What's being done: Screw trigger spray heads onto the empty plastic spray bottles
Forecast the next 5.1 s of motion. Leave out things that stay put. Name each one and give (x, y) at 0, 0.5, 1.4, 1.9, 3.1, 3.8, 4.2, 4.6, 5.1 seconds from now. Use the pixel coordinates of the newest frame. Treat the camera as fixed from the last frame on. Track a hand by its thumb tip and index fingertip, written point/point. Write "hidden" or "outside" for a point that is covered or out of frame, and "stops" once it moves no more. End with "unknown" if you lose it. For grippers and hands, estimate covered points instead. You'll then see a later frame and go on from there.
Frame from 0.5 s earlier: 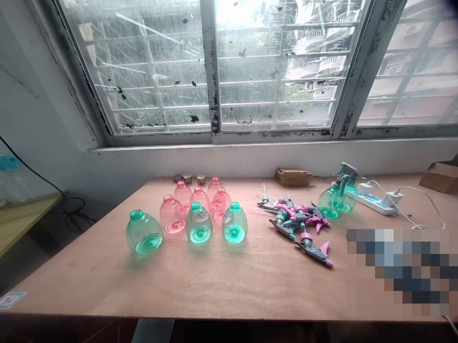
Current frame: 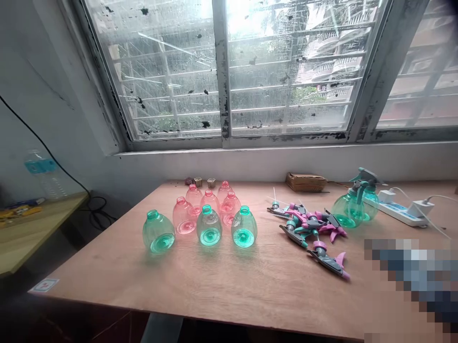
pink translucent bottle: (230, 210) (230, 210) (230, 209) (234, 167) (254, 285) (261, 285) (261, 275) (265, 274) (267, 274)
pink and grey trigger spray head: (329, 261) (329, 261) (353, 290) hidden (425, 296) (350, 289) (314, 282) (316, 280) (317, 285)

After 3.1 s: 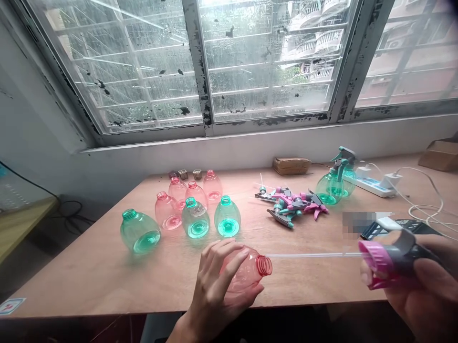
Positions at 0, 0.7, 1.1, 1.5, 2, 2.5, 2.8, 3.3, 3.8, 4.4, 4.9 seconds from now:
pink translucent bottle: (243, 272) (250, 270) (250, 260) (255, 259) stops
pink and grey trigger spray head: (392, 259) (330, 261) (300, 259) (301, 258) (302, 262) stops
left hand: (254, 279)/(250, 254) (268, 294)/(255, 249) (243, 267)/(236, 238) (253, 291)/(234, 234) (249, 288)/(228, 232) (247, 293)/(232, 235) (249, 295)/(234, 237) (252, 299)/(234, 235) (252, 293)/(232, 231) stops
right hand: (400, 255)/(391, 253) (329, 254)/(326, 248) (286, 265)/(284, 254) (288, 260)/(284, 251) (286, 267)/(287, 257) (291, 265)/(291, 258) (289, 268)/(289, 259) (288, 269)/(287, 259) (287, 267)/(286, 258) stops

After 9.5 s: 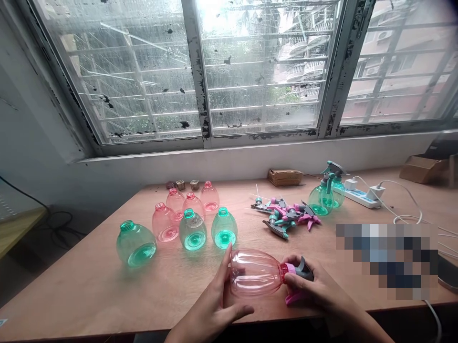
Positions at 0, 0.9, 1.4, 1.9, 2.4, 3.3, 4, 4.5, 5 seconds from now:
left hand: (249, 309)/(230, 246) (248, 303)/(231, 246) (250, 300)/(232, 244) (252, 303)/(233, 248) (250, 304)/(231, 246) (252, 304)/(232, 244) (250, 301)/(233, 246) (245, 290)/(231, 247) (248, 295)/(232, 245)

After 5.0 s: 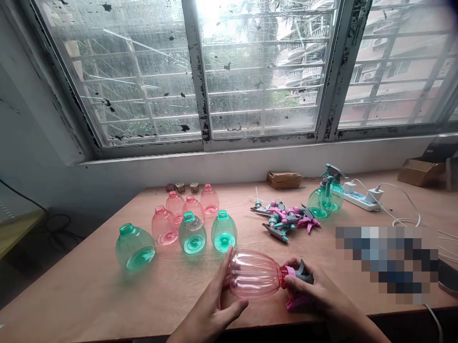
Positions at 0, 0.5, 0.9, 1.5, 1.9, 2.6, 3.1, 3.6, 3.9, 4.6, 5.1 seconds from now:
left hand: (248, 300)/(232, 248) (246, 294)/(233, 250) (248, 301)/(232, 251) (245, 292)/(233, 252) (248, 305)/(231, 250) (250, 308)/(232, 251) (250, 311)/(231, 249) (253, 311)/(233, 249) unknown

